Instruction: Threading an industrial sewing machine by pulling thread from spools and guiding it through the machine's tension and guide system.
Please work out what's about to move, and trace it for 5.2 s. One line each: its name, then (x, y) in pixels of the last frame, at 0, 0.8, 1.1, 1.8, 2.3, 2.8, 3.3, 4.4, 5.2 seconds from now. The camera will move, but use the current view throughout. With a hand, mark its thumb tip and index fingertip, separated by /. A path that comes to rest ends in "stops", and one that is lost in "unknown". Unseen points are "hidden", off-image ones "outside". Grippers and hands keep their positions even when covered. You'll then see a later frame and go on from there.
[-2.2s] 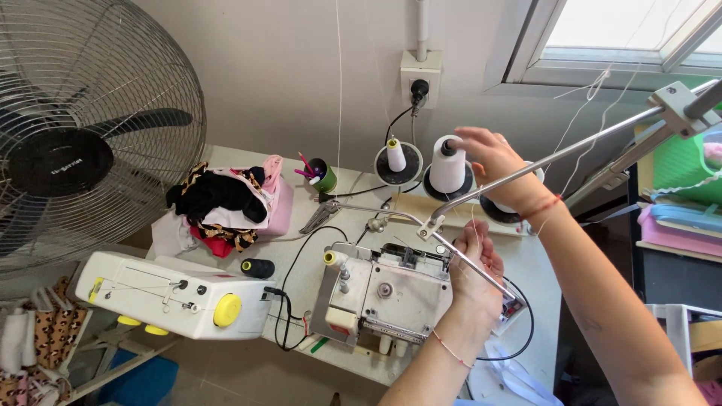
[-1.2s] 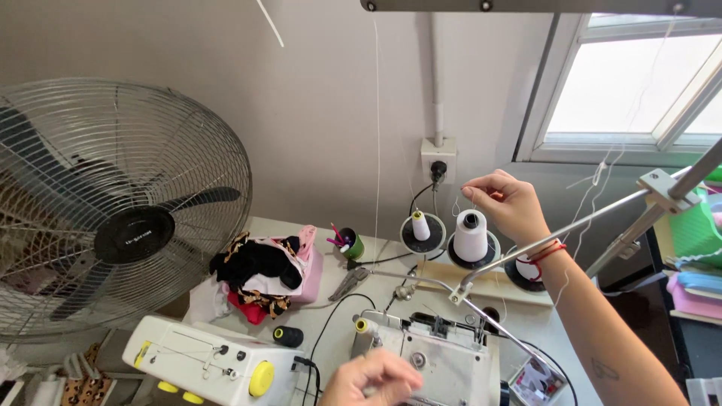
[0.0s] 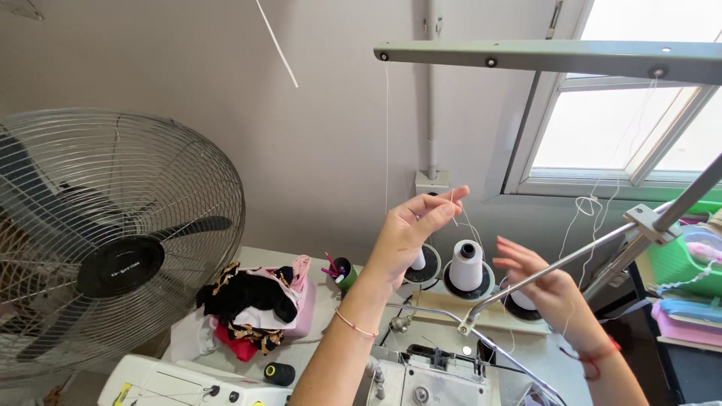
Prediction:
white sewing thread: (464, 214) (459, 245) (463, 259) (493, 252) (477, 242) (508, 208) (505, 167) (492, 183) (482, 200)
grey metal thread guide arm: (547, 56) (547, 56) (547, 56) (547, 56) (547, 56) (547, 56) (547, 56) (547, 56) (534, 104)
left hand: (453, 207)/(458, 212) (496, 281)/(500, 273) (456, 275)/(455, 277) (469, 273)/(473, 248) (471, 242)/(470, 242) (467, 185)/(462, 173) (466, 78)/(469, 75) (475, 104)/(476, 30) (474, 117)/(465, 93)
right hand: (509, 275)/(498, 251) (497, 294)/(468, 251) (475, 259)/(472, 258) (499, 235)/(496, 238) (488, 244)/(474, 234) (497, 139)/(495, 138) (510, 56)/(528, 55) (513, 99)/(511, 83) (501, 107)/(500, 93)

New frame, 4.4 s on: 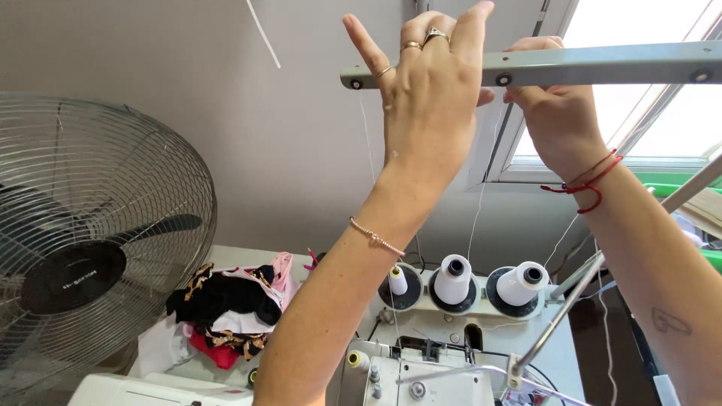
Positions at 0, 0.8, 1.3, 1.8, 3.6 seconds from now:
white sewing thread: (486, 175) (479, 193) (490, 272) (503, 278) (502, 341)
grey metal thread guide arm: (553, 68) (550, 85) (611, 124) (564, 121) (564, 121)
left hand: (472, 91)/(479, 7) (477, 104)/(470, 77) (549, 157)/(522, 112) (431, 220)/(421, 235) (477, 354)/(483, 320)
right hand: (508, 86)/(507, 68) (501, 94)/(501, 78) (528, 175)/(525, 185) (531, 203)/(524, 204) (514, 362)/(510, 381)

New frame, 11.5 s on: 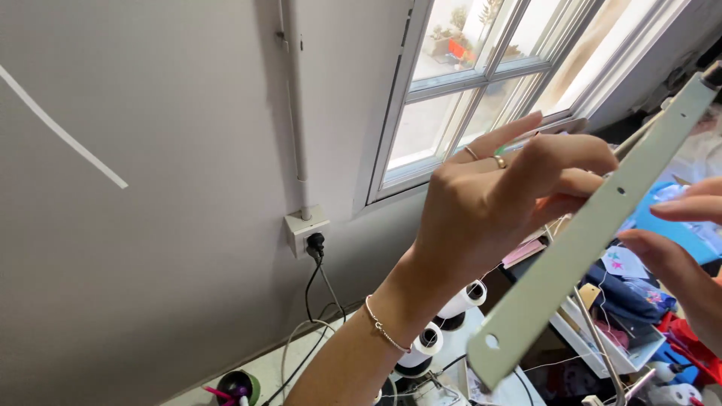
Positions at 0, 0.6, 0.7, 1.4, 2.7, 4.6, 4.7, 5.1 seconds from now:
white sewing thread: (496, 268) (610, 224) (520, 248) (532, 248) (492, 233) (365, 276) (364, 275) (426, 305)
grey metal thread guide arm: (604, 214) (604, 214) (604, 214) (590, 187) outside stops
left hand: (607, 192)/(595, 159) (620, 205)/(614, 154) (593, 199)/(606, 144) (498, 261)/(444, 223) (538, 243)/(571, 245) unknown
right hand: (634, 239)/(657, 206) (661, 198)/(649, 213) (656, 210)/(644, 228) (705, 388)/(703, 404) (488, 157)/(500, 129) (402, 284)/(401, 287) (402, 279)/(404, 284) (442, 280)/(446, 287)

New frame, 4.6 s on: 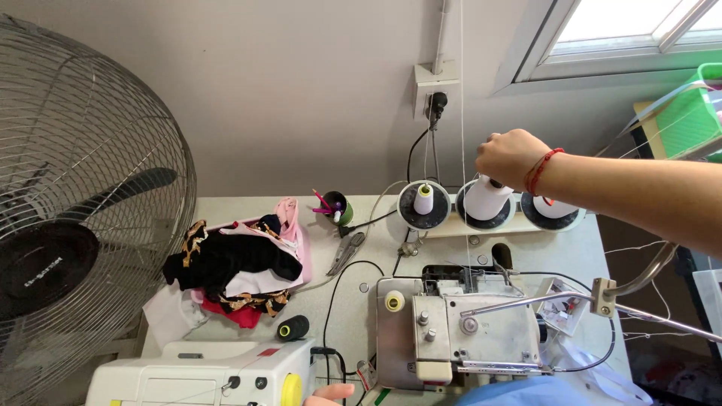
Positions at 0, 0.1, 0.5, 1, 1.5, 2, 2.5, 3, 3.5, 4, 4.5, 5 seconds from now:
white sewing thread: (464, 147) (463, 145) (504, 163) (677, 244) outside outside (699, 277) (713, 272) (676, 272) (657, 105) (667, 122) (647, 185)
right hand: (502, 168)/(499, 171) (504, 163)/(504, 169) (536, 139)/(539, 153) outside/(712, 254) outside outside outside/(712, 281) (716, 241)/(706, 229) (674, 276)/(653, 230) outside outside (699, 110)/(684, 102)

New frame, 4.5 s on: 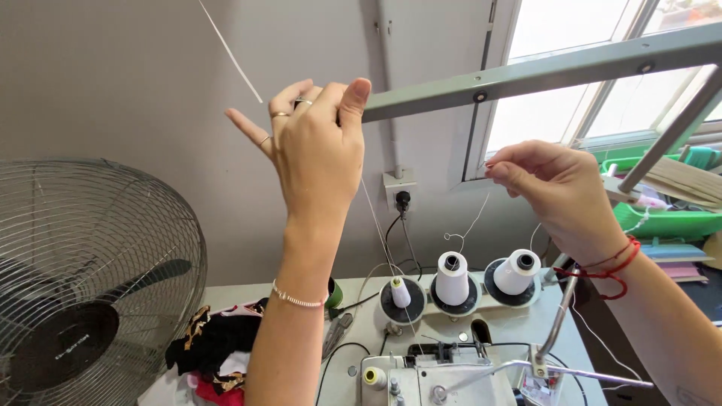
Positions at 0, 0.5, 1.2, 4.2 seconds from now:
white sewing thread: (478, 212) (472, 249) (409, 193) hidden
grey metal thread guide arm: (536, 76) (492, 148) (518, 156) (518, 156)
left hand: (368, 91)/(360, 113) (356, 175)/(381, 171) (429, 170)/(434, 155) (510, 151)/(513, 139)
right hand: (492, 169)/(491, 166) (480, 206)/(474, 202) (433, 158)/(420, 161) (641, 210)/(674, 187)

